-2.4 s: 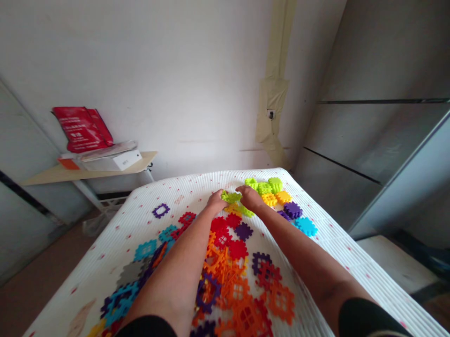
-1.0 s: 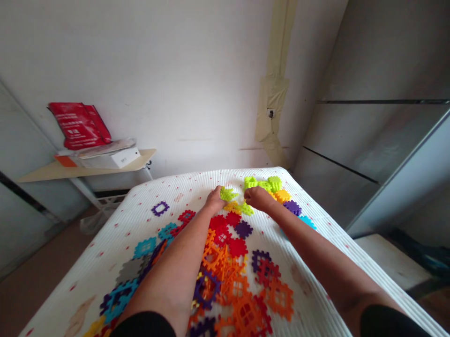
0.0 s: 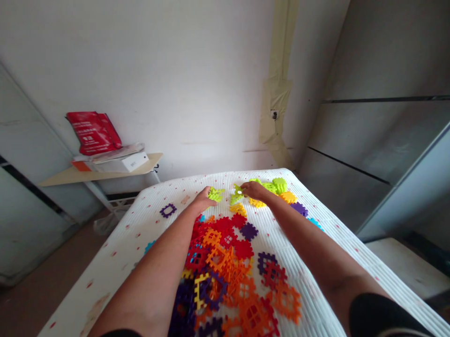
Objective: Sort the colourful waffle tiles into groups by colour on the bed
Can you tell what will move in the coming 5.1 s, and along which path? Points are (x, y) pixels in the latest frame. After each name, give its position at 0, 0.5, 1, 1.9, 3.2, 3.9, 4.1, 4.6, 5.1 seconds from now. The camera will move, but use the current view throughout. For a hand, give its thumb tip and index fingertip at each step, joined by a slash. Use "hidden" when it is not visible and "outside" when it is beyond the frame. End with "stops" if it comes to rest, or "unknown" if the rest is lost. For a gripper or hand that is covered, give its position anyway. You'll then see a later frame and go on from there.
small bunch of lime green waffle tiles: (216, 195) (210, 195) (208, 197) (207, 196) (214, 197) (212, 200) (216, 202) (217, 204) (225, 201)
lime green waffle tile: (239, 190) (232, 195) (231, 200) (230, 202) (231, 198) (225, 196) (225, 198) (225, 197) hidden
left hand: (218, 204)/(215, 193) (212, 205)/(210, 194) (211, 206)/(208, 194) (210, 206)/(206, 194) (216, 207)/(214, 196) (214, 210)/(211, 196) (216, 213)/(216, 199) (217, 215)/(218, 198) (225, 209)/(223, 197)
right hand: (246, 192)/(240, 192) (238, 197)/(232, 194) (234, 201)/(231, 194) (230, 196)/(234, 193) (240, 202)/(233, 195) (231, 194)/(226, 189) (232, 199)/(226, 194) (230, 199)/(226, 194) (231, 196)/(223, 192)

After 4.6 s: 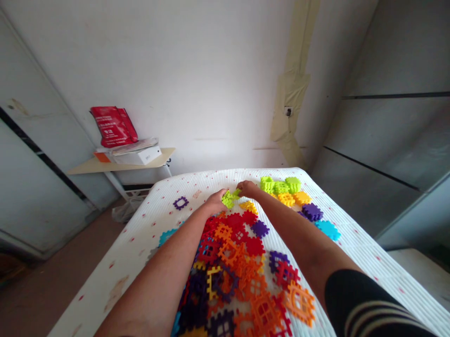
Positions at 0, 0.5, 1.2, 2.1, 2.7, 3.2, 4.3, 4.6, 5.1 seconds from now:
small bunch of lime green waffle tiles: (229, 199) (236, 197) (235, 197) (232, 198) (233, 198) (232, 195) (249, 188) stops
left hand: (228, 210)/(230, 194) (236, 205)/(234, 193) (234, 210)/(230, 186) (230, 210)/(227, 186) (232, 201)/(229, 193) (232, 198)/(229, 192) (248, 190)/(245, 185) (248, 189)/(245, 184) (250, 197)/(247, 180)
right hand: (241, 196)/(237, 191) (242, 192)/(234, 188) (245, 197)/(236, 191) (238, 195)/(231, 191) (246, 189)/(236, 183) (288, 260)/(276, 262) (307, 287)/(292, 285) (306, 289)/(291, 287) (304, 291)/(291, 291)

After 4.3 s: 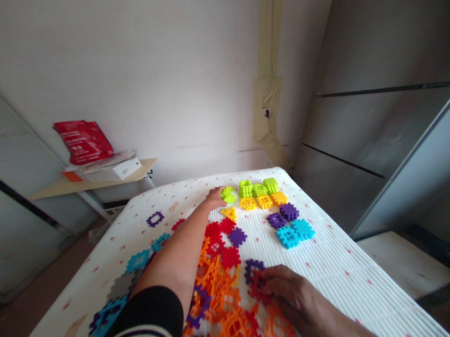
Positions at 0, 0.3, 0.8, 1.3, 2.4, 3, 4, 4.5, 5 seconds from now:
left hand: (227, 197)/(225, 191) (228, 196)/(225, 190) (230, 203)/(226, 186) (231, 202)/(228, 184) (231, 203)/(229, 184) (231, 200)/(229, 181) (233, 203)/(228, 183) (233, 206)/(222, 182) (231, 200)/(225, 186)
right hand: (275, 299)/(261, 299) (274, 301)/(260, 301) (272, 305)/(260, 306) (271, 306)/(260, 306) (273, 307)/(260, 308) (275, 303)/(262, 307) (273, 306)/(260, 308) (274, 306)/(263, 310) (272, 307)/(262, 311)

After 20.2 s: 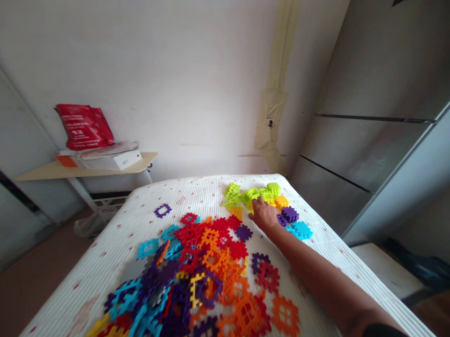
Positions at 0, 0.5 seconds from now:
lime green open-frame tile: (251, 207) (252, 231)
right hand: (252, 213)/(253, 206) (257, 240)/(253, 222)

